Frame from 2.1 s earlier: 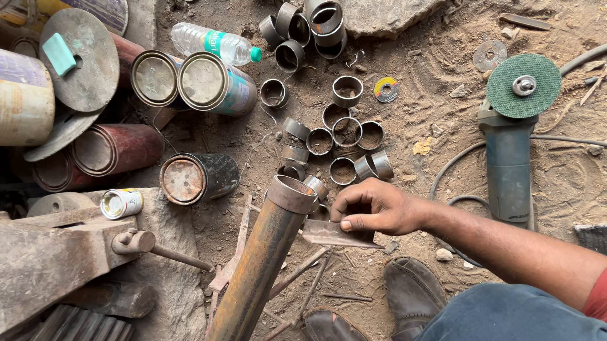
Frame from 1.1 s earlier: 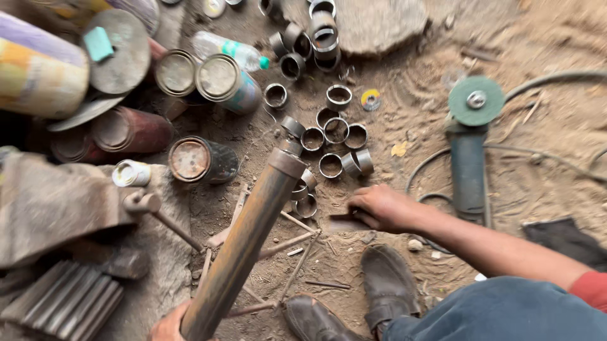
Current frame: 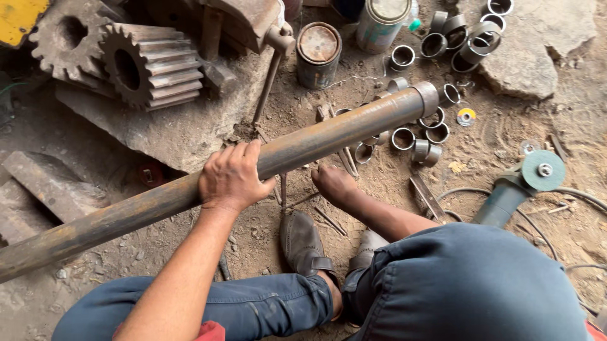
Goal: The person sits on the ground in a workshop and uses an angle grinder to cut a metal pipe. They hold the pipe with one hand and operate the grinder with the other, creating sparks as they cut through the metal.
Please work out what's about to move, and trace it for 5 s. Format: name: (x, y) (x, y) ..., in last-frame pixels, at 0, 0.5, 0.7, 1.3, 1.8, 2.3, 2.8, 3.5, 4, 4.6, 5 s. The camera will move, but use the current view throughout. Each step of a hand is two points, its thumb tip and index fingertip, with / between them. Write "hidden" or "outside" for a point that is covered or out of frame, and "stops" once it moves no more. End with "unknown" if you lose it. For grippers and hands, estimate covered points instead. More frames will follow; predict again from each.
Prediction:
long steel pipe: (216, 185) (218, 177) (222, 175) (219, 167) (222, 167) (227, 166) stops
left hand: (273, 176)/(256, 145) (272, 175)/(257, 140) (276, 170)/(260, 136) (277, 164)/(262, 141) (270, 158)/(263, 127) (272, 157)/(263, 130) (261, 151)/(265, 122) (262, 146)/(262, 128) (252, 148)/(258, 141) (253, 154)/(257, 145) (261, 163)/(258, 143)
right hand: (319, 181)/(320, 178) (321, 178)/(326, 178) (326, 184)/(329, 182) (446, 66)/(440, 66) (422, 73)/(419, 68) (414, 76)/(416, 75) (417, 75)/(415, 76) (415, 74)/(414, 73) (419, 76)/(413, 77) (422, 72)/(413, 73) (428, 83)/(418, 78)

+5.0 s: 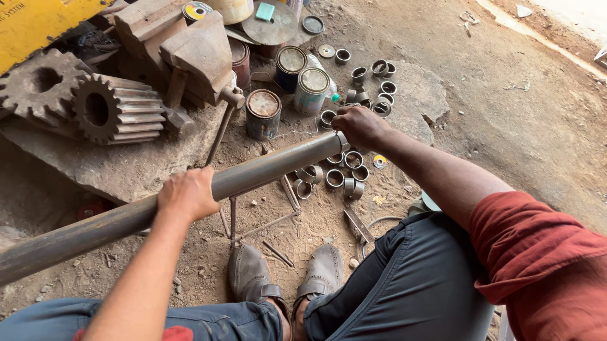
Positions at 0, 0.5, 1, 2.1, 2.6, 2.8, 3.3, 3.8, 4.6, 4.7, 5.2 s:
left hand: (210, 200)/(206, 182) (204, 181)/(209, 171) (211, 191)/(213, 174) (203, 191)/(205, 180) (210, 184)/(214, 175) (205, 187)/(208, 181) (205, 182)/(211, 170) (206, 196)/(206, 186) (207, 198)/(206, 183) (205, 191)/(209, 178) (205, 201)/(208, 190)

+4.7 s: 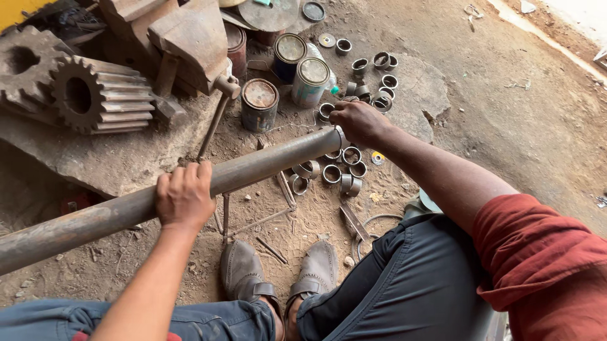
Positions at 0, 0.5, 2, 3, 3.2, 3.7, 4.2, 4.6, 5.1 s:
long steel pipe: (171, 196) (173, 197) (169, 193) (170, 198) (169, 196) (169, 199) (162, 198) (165, 197) (147, 208)
left hand: (197, 185)/(202, 171) (198, 195)/(200, 184) (197, 193)/(202, 175) (196, 184)/(199, 178) (199, 194)/(200, 178) (200, 179)/(204, 171) (206, 189)/(204, 171) (207, 203)/(204, 178) (208, 209)/(203, 184)
right hand: (346, 129)/(335, 123) (347, 132)/(333, 124) (341, 132)/(329, 123) (342, 128)/(329, 122) (342, 129)/(327, 122) (341, 126)/(330, 122) (342, 133)/(332, 126) (342, 132)/(335, 128) (329, 214)/(328, 210)

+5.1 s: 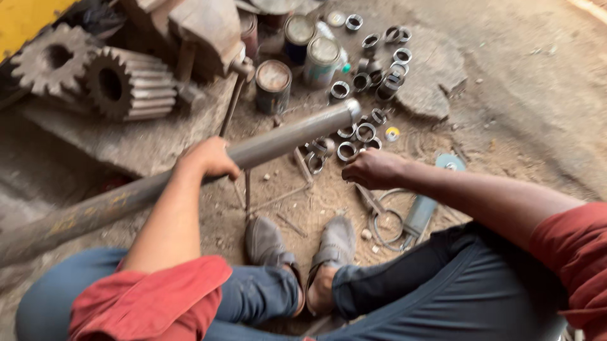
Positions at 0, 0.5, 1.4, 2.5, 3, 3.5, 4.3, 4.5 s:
long steel pipe: (178, 180) (183, 176) (187, 189) (198, 177) (218, 170) (196, 171) stops
angle grinder: (427, 201) (427, 201) (427, 201) (427, 201) (427, 201) (435, 195) (458, 171) (527, 115)
metal sleeve ring: (353, 110) (353, 108) (352, 123) (399, 145) (415, 206) stops
left hand: (233, 179)/(227, 158) (240, 173)/(228, 147) (240, 175)/(231, 157) (248, 162)/(235, 143) (311, 143)/(299, 122) (306, 166)/(312, 138) (282, 174)/(292, 145) (297, 186)/(308, 153)
right hand: (347, 182)/(346, 179) (364, 129)/(355, 95) (355, 130)/(343, 102) (434, 49)/(435, 9) (464, 99)/(462, 80) (431, 198)/(452, 206) (444, 177)/(462, 175) (502, 143)/(545, 116)

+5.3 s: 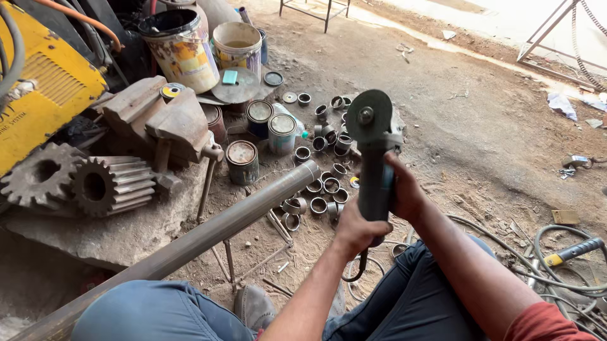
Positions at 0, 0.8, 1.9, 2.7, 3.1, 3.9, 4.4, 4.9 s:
long steel pipe: (175, 254) (175, 254) (183, 254) (191, 252) stops
angle grinder: (376, 163) (373, 157) (347, 168) stops
left hand: (389, 227)/(380, 207) (386, 223)/(375, 205) (195, 246)/(194, 236) (199, 239)/(197, 231) (205, 243)/(197, 231) stops
right hand: (390, 153)/(364, 159) (368, 164)/(364, 165) (343, 177)/(344, 174) (342, 178)/(345, 174) (342, 179)/(344, 174) (342, 178)/(345, 173) (343, 179)/(345, 175) (345, 181)/(348, 178)

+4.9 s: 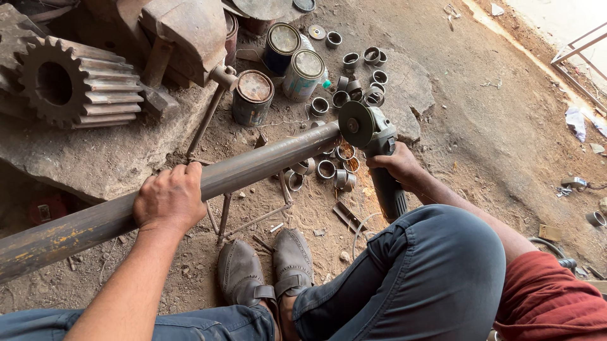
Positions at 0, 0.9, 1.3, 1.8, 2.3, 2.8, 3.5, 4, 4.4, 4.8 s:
left hand: (194, 194)/(189, 179) (193, 193)/(188, 179) (193, 193)/(189, 178) (192, 197)/(188, 180) (191, 203)/(189, 185) (200, 211)/(195, 182) (197, 209)/(204, 189) (200, 204)/(203, 197) (188, 179)/(192, 171) (191, 177)/(194, 163)

